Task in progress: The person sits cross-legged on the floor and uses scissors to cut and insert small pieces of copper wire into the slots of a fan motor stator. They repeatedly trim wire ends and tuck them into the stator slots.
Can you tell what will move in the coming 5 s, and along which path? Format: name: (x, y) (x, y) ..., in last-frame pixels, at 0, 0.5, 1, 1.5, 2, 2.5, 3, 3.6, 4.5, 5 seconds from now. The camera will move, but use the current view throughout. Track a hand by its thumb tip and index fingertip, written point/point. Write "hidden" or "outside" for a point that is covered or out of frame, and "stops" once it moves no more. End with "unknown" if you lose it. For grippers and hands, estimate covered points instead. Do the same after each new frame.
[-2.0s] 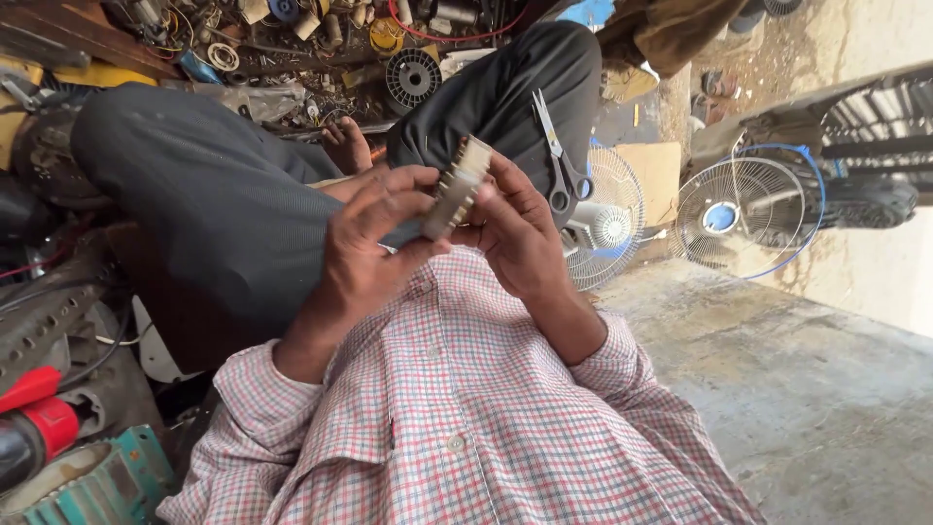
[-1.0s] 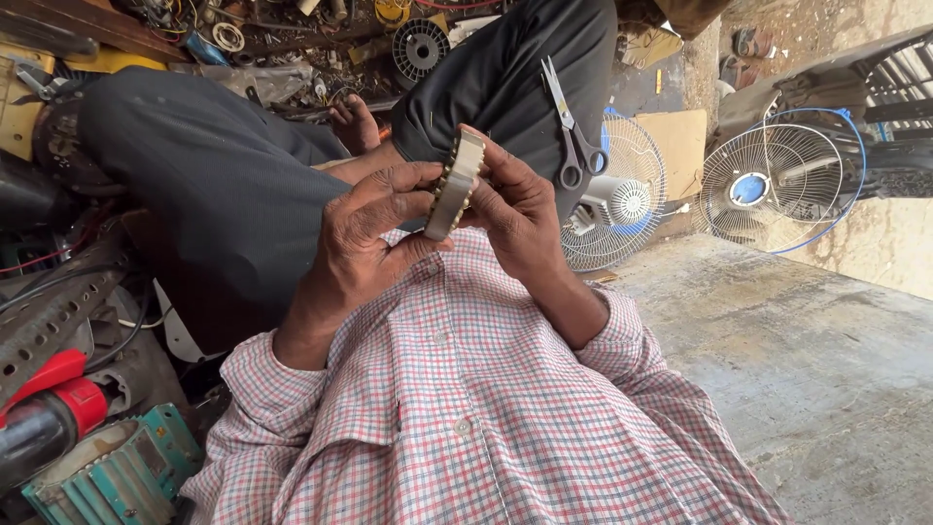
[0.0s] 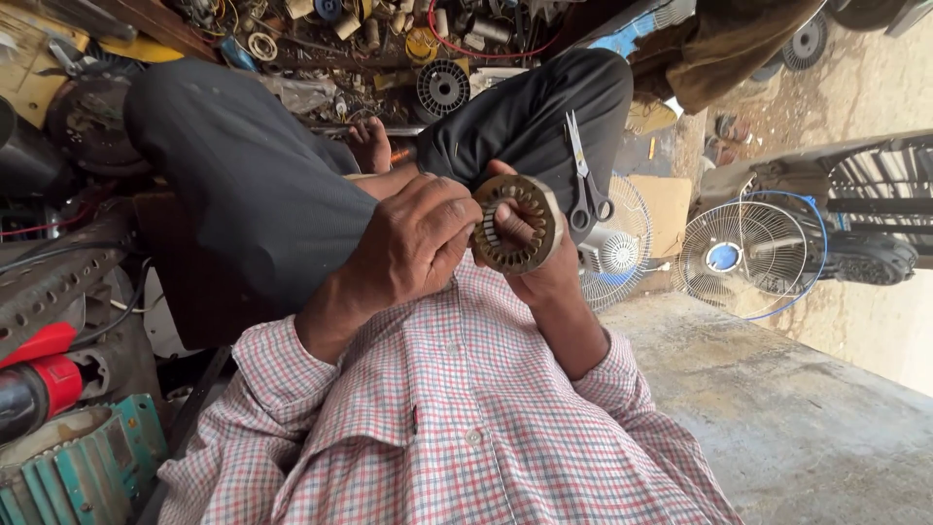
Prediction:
round slotted metal motor stator: (515, 225) (617, 224) (605, 242) (588, 251) (578, 253) (564, 221) (522, 234) (522, 242) (565, 238) (568, 233)
scissors with grey-purple handles: (582, 174) (582, 174) (517, 98) (468, 225) (480, 255) (440, 239) (471, 213) (497, 196) (422, 227) (405, 209)
left hand: (475, 223)/(476, 209) (524, 174)/(541, 158) (517, 119)/(521, 113) (523, 235)/(518, 228) (547, 255)/(527, 245) (498, 214)/(496, 200) (523, 177)/(527, 147) (537, 192)/(553, 153) (501, 233)/(491, 231) (484, 217)/(470, 214)
right hand: (503, 209)/(494, 168) (615, 216)/(620, 177) (585, 236)/(595, 195) (567, 236)/(564, 194) (558, 237)/(555, 203) (550, 213)/(554, 180) (541, 234)/(527, 204) (548, 242)/(512, 213) (542, 228)/(522, 188) (546, 223)/(525, 190)

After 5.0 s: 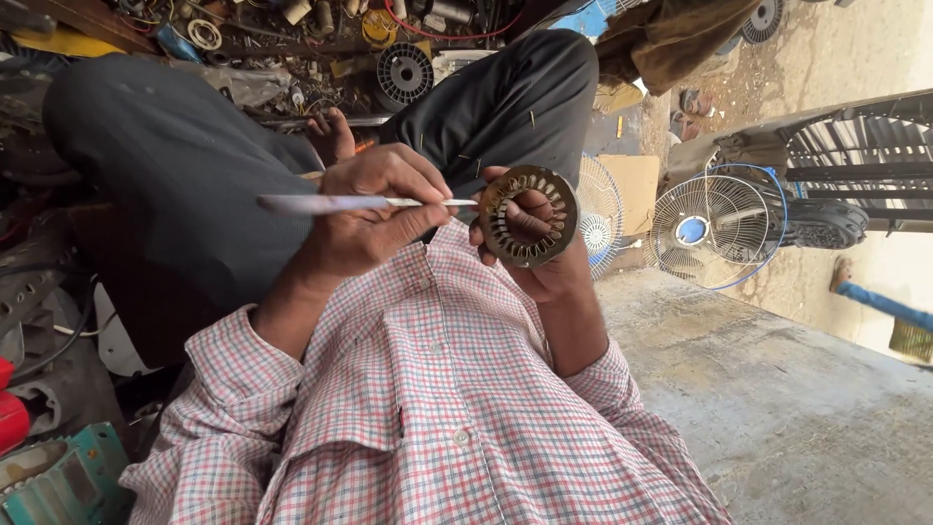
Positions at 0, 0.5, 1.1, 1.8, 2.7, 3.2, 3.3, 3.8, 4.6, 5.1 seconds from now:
round slotted metal motor stator: (528, 216) (524, 217) (528, 209) (524, 220) (610, 216) (555, 161) (534, 166) (541, 162) stops
scissors with grey-purple handles: (364, 203) (387, 219) (383, 216) (398, 211) (476, 199) (499, 264) (499, 264) (490, 257) (453, 240) (452, 236)
small tan square of insulation paper: (509, 210) (509, 210) (509, 210) (509, 210) (509, 210) (484, 210) (478, 210) (451, 211) (435, 182) (442, 181)
left hand: (446, 205)/(432, 203) (470, 217)/(455, 217) (461, 211)/(450, 209) (474, 209)/(467, 206) (453, 233)/(439, 227) (506, 223)/(504, 223) (504, 226)/(500, 226) (449, 210)/(456, 197) (435, 179)/(426, 164) (439, 178)/(421, 147)
right hand: (512, 205)/(490, 173) (507, 207)/(489, 175) (513, 209)/(483, 181) (514, 205)/(484, 185) (602, 211)/(597, 187) (573, 158)/(577, 132) (553, 158)/(555, 138) (500, 277)/(484, 251) (455, 311)/(432, 242) (444, 302)/(431, 233)

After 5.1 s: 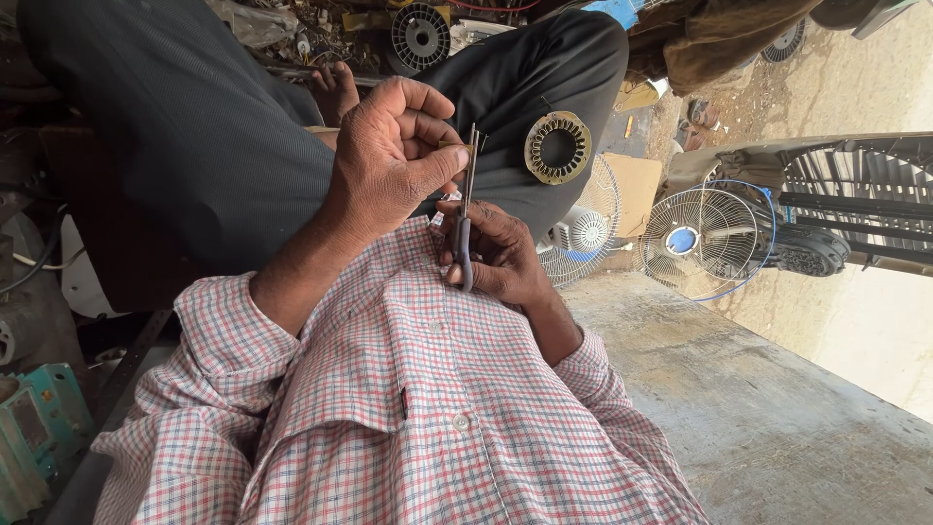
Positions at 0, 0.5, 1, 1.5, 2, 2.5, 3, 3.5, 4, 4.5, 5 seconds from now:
scissors with grey-purple handles: (465, 211) (469, 208) (504, 208) (494, 208) (495, 208) (506, 201) (584, 208) stops
small tan square of insulation paper: (466, 150) (471, 153) (457, 145) (477, 145) (482, 146) (484, 150) (504, 189) (516, 206) (515, 205) (520, 206) (536, 219)
left hand: (462, 148)/(448, 112) (465, 150)/(449, 112) (456, 151)/(449, 143) (470, 142)/(466, 136) (474, 145)/(468, 140) (474, 147)/(469, 142) (492, 182)/(489, 171) (506, 209)/(505, 196) (505, 208)/(506, 198) (503, 212)/(500, 203) (517, 224)/(518, 213)
right hand: (447, 278)/(442, 205) (450, 272)/(446, 211) (491, 263)/(505, 206) (479, 288)/(458, 209) (467, 285)/(459, 208) (463, 268)/(462, 202) (499, 236)/(500, 214) (520, 212)/(519, 199) (519, 213)/(516, 199) (522, 213)/(520, 204) (535, 221)/(531, 217)

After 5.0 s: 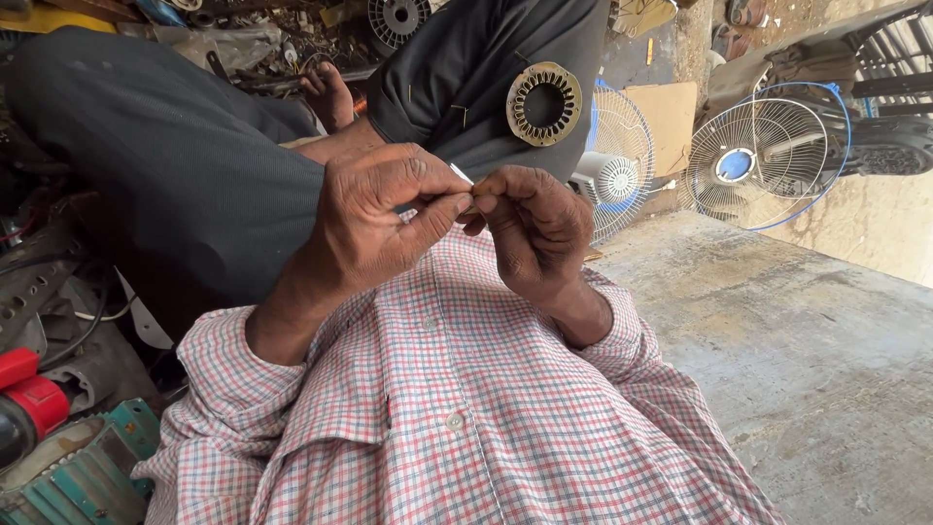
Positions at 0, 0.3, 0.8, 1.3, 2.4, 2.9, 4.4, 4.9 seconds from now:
small tan square of insulation paper: (474, 193) (459, 197) (465, 186) (456, 192) (440, 158) (443, 171) (453, 182) (451, 178)
left hand: (465, 199)/(464, 187) (458, 198)/(448, 193) (458, 188)/(446, 186) (442, 178)/(448, 188) (436, 169)/(426, 139) (432, 167)/(435, 160) (447, 186)/(440, 178) (452, 183)/(442, 175)
right hand: (490, 190)/(483, 188) (469, 203)/(469, 194) (475, 193)/(472, 183) (460, 193)/(464, 186) (463, 155)/(457, 154) (454, 176)/(449, 168) (465, 185)/(456, 175) (467, 179)/(461, 171)

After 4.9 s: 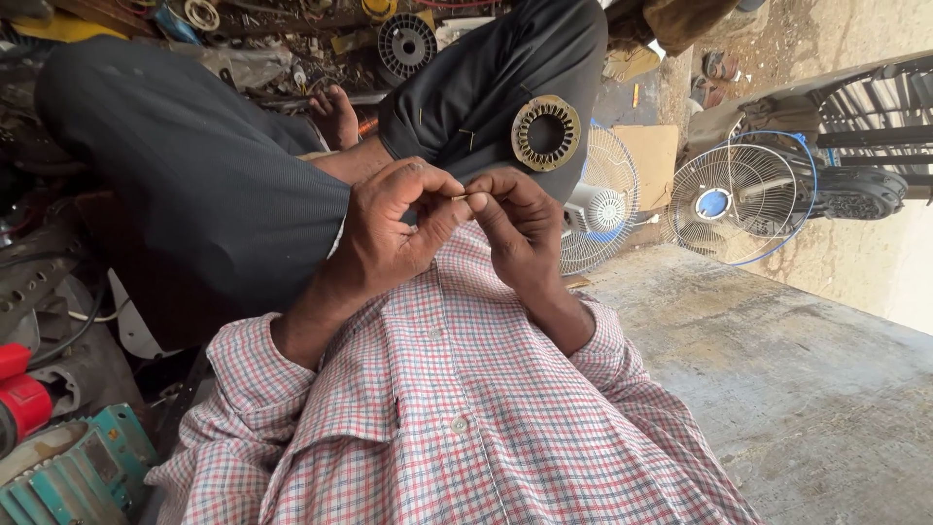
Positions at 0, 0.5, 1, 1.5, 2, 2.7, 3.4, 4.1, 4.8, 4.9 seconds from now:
small tan square of insulation paper: (462, 197) (458, 193) (481, 237) hidden hidden (474, 234) (442, 171) (466, 185) (479, 175) (469, 163)
left hand: (463, 202)/(455, 194) (452, 196)/(448, 195) (467, 227)/(468, 226) (484, 465)/(507, 482) (482, 472)/(516, 483) (436, 307)/(455, 284) (427, 175)/(423, 170) (458, 191)/(459, 179) (471, 177)/(470, 163) (465, 166)/(462, 151)
right hand: (476, 199)/(471, 191) (467, 199)/(463, 193) (489, 229)/(484, 228) outside outside (500, 243)/(498, 216) (455, 181)/(454, 167) (470, 201)/(475, 186) (493, 196)/(521, 157) (501, 164)/(565, 110)

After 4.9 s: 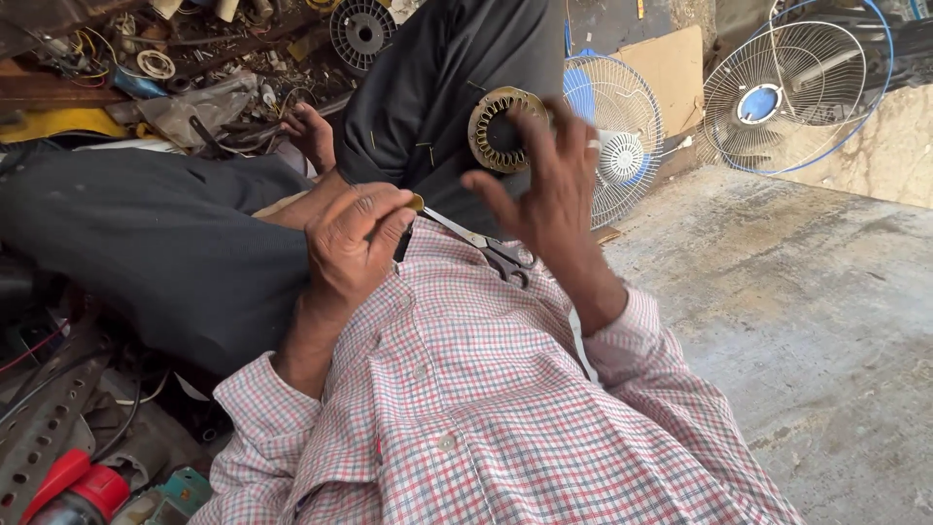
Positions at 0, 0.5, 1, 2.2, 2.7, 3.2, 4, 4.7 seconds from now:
round slotted metal motor stator: (507, 130) (496, 168) (464, 202) (440, 220) (433, 203) (397, 192) (468, 201) (563, 149)
left hand: (413, 206)/(403, 193) (409, 215)/(398, 204) (422, 233)/(408, 215) (401, 222)/(392, 205) (389, 225)/(383, 196) (404, 267)/(388, 229) (394, 223)/(386, 207) (477, 229)/(474, 228)
right hand: (457, 186)/(512, 110) (531, 194)/(489, 96) (502, 246)/(454, 125) (469, 283)/(435, 161) (450, 270)/(438, 141) (443, 202)/(430, 138) (451, 206)/(442, 141) (551, 147)/(555, 90)

